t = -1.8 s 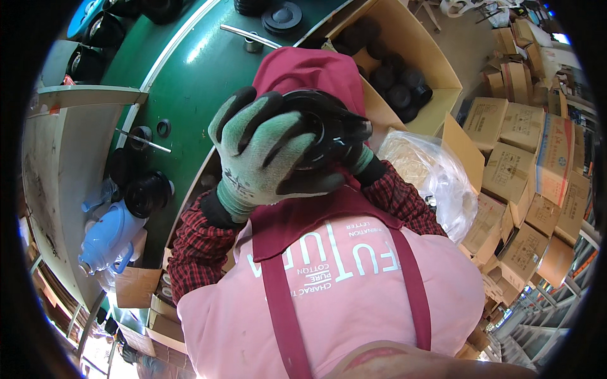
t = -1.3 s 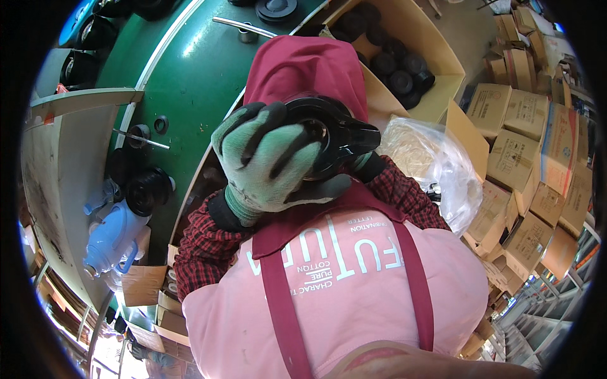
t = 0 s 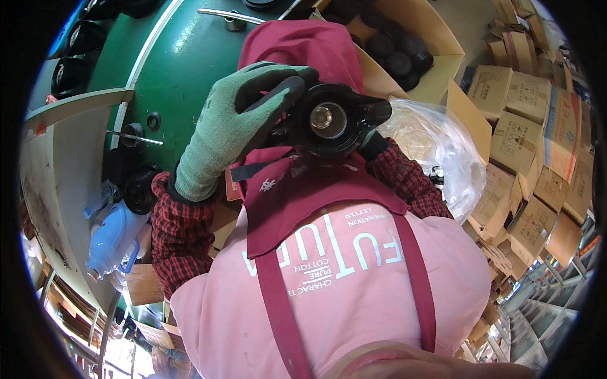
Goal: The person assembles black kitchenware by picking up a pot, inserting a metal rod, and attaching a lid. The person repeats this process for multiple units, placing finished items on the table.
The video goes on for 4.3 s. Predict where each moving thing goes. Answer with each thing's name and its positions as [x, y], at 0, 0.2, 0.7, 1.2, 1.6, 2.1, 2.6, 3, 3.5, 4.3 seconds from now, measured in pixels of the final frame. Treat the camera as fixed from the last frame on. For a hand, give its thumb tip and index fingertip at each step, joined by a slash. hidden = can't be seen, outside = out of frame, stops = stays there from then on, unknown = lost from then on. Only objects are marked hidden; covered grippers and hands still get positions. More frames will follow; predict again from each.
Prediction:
black thermos jug: [327, 119] [324, 118] [309, 71] [305, 84] stops
metal T-handle wrench: [233, 19] [233, 19] [233, 19] [257, 11] [314, 50] [309, 58] [275, 63] [266, 82] [303, 64] [312, 69]
left hand: [293, 91]/[305, 76] [287, 88]/[299, 75] [311, 108]/[291, 55] [278, 76]/[248, 32] [305, 47]/[310, 36] [299, 52]/[308, 44] [267, 35]/[257, 34] [277, 81]/[271, 64] [275, 78]/[290, 63] [298, 63]/[325, 48]
right hand: [333, 130]/[320, 99] [344, 108]/[329, 86] [293, 44]/[287, 33] [281, 24]/[274, 12] [327, 75]/[324, 51] [297, 79]/[287, 28] [274, 34]/[275, 26] [252, 58]/[263, 54] [320, 80]/[329, 80] [300, 70]/[314, 87]

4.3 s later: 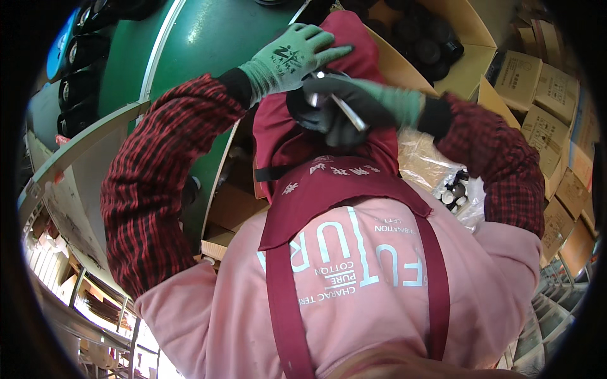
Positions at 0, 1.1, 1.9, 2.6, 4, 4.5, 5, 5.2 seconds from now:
black thermos jug: [311, 109] [311, 109] [311, 109] [246, 104] [210, 59] [213, 53] [211, 48] [206, 50]
metal T-handle wrench: [327, 93] [262, 85] [286, 82] [234, 9] [209, 16] stops
black and white stopper lid: hidden hidden hidden hidden hidden outside [192, 35] [190, 43]
left hand: [315, 69]/[344, 52] [271, 90]/[255, 93] [267, 86]/[287, 63] [270, 121]/[223, 109] [246, 54]/[225, 50] [249, 41]/[214, 35] [241, 53]/[191, 41] [232, 53]/[196, 42]
right hand: [317, 83]/[333, 102] [224, 71]/[221, 68] [293, 83]/[314, 73] [255, 6]/outside outside outside [210, 41]/[171, 37] [206, 56]/[181, 44]

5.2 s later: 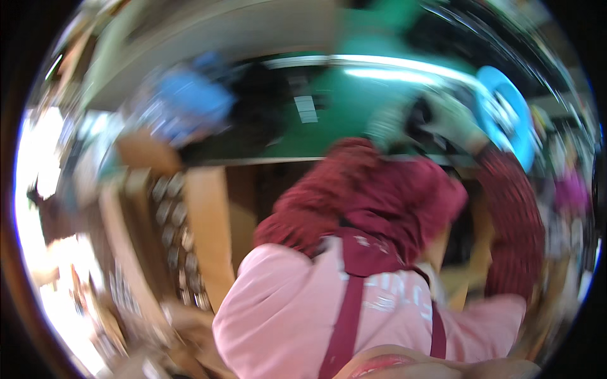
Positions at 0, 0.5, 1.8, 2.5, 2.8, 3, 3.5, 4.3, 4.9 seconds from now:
black thermos jug: [419, 121] [412, 125] [408, 122] [401, 118] [408, 124] [410, 133] [403, 133] stops
black and white stopper lid: [425, 109] [432, 115] [423, 111] [425, 114] [431, 122] [426, 124] [424, 135] stops
left hand: [422, 141]/[419, 109] [413, 140]/[410, 101] [414, 141]/[408, 99] [402, 143]/[398, 98] [393, 140]/[400, 94] [400, 141]/[431, 121] [406, 140]/[426, 126] [403, 136]/[425, 121] [401, 142]/[420, 113]
right hand: [420, 124]/[420, 100] [414, 118]/[418, 99] [406, 123]/[426, 101] [396, 124]/[424, 110] [408, 137]/[432, 125] [403, 148]/[416, 137] [393, 145]/[403, 144] [397, 143]/[404, 136] [395, 151]/[403, 139]

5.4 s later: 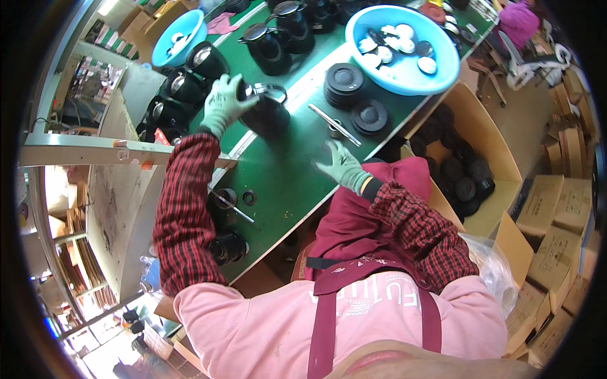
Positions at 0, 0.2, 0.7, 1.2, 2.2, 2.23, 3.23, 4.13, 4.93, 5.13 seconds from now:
black thermos jug: [264, 112] [247, 78] [252, 74] stops
black thermos jug: [169, 116] [169, 116] [185, 133] [262, 144] [338, 256] [339, 256] [321, 227] [321, 223] [330, 262] [339, 266]
black and white stopper lid: [242, 93] [229, 67] [233, 61] stops
round black base cap: [369, 116] [369, 116] [369, 116] [369, 116] [369, 116] [369, 116] [369, 116] [364, 199] [379, 224] [388, 225]
left hand: [260, 99]/[244, 76] [244, 70]/[226, 55] [201, 123]/[190, 118] [262, 165]/[271, 142] [298, 262]/[294, 238] [299, 263]/[295, 239] [299, 243]/[300, 228] [302, 236]/[297, 215] [298, 248]/[293, 222] [301, 251]/[294, 226]
right hand: [316, 166]/[329, 140] [315, 190]/[319, 163] [320, 193]/[321, 168] [318, 169]/[311, 129] [381, 247]/[370, 218] [381, 248]/[370, 219] [366, 164]/[359, 146] [358, 240]/[358, 174] [390, 251]/[374, 205] [383, 248]/[368, 198]

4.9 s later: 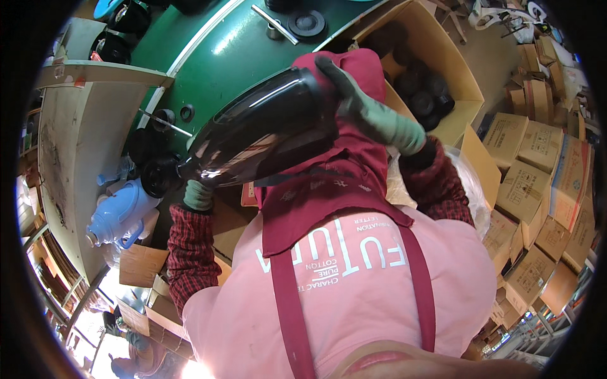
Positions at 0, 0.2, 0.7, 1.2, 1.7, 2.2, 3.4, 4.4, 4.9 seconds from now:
black thermos jug: [264, 128] [273, 124] [272, 133] [270, 130] [285, 124] [287, 111] [313, 122] [333, 102] [333, 115]
metal T-handle wrench: [274, 27] [274, 27] [274, 27] [274, 27] [274, 27] [274, 27] [274, 27] [277, 28] [353, 83]
round black base cap: [322, 95] [334, 93] [336, 109] [331, 102] [349, 98] [355, 98] hidden [335, 95] [341, 101]
left hand: [233, 141]/[225, 113] [234, 139]/[223, 108] [235, 146]/[222, 114] [228, 147]/[219, 119] [242, 135]/[229, 96] [247, 145]/[244, 111] [329, 152]/[309, 125] [327, 130]/[311, 81] [345, 82]/[332, 78]
right hand: [340, 114]/[315, 74] [330, 108]/[307, 66] [316, 88]/[304, 57] [311, 97]/[304, 58] [322, 85]/[302, 58] [344, 92]/[330, 55] [320, 122]/[310, 104] [274, 34]/[284, 29] [362, 85]/[350, 72]

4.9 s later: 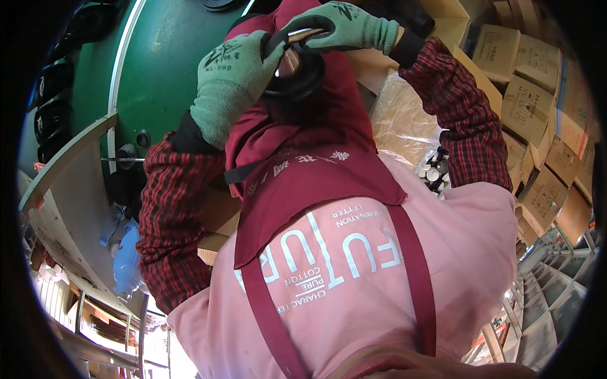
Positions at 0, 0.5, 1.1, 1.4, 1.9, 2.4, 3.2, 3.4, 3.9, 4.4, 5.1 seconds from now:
black thermos jug: [294, 87] [294, 87] [294, 87] [294, 87] [294, 87] [294, 87] [179, 91] [174, 90] [171, 93] [170, 99] [165, 88]
metal T-handle wrench: [289, 47] [268, 68] [259, 62] [243, 70] [246, 76] [259, 12] [174, 24] stops
left hand: [280, 47]/[265, 46] [255, 41]/[254, 31] [228, 29]/[209, 35] [251, 74]/[237, 70] [230, 85]/[235, 60] [240, 46]/[199, 11] [205, 94]/[171, 83] [174, 102]/[168, 95] [156, 88]/[142, 81] [152, 100]/[140, 90] [147, 99]/[145, 84]
right hand: [304, 43]/[284, 31] [298, 88]/[272, 82] [239, 32]/[226, 20] [209, 58]/[201, 52] [245, 54]/[262, 48] [288, 17]/[295, 5] [194, 78]/[181, 47] [182, 81]/[174, 54] outside outside outside

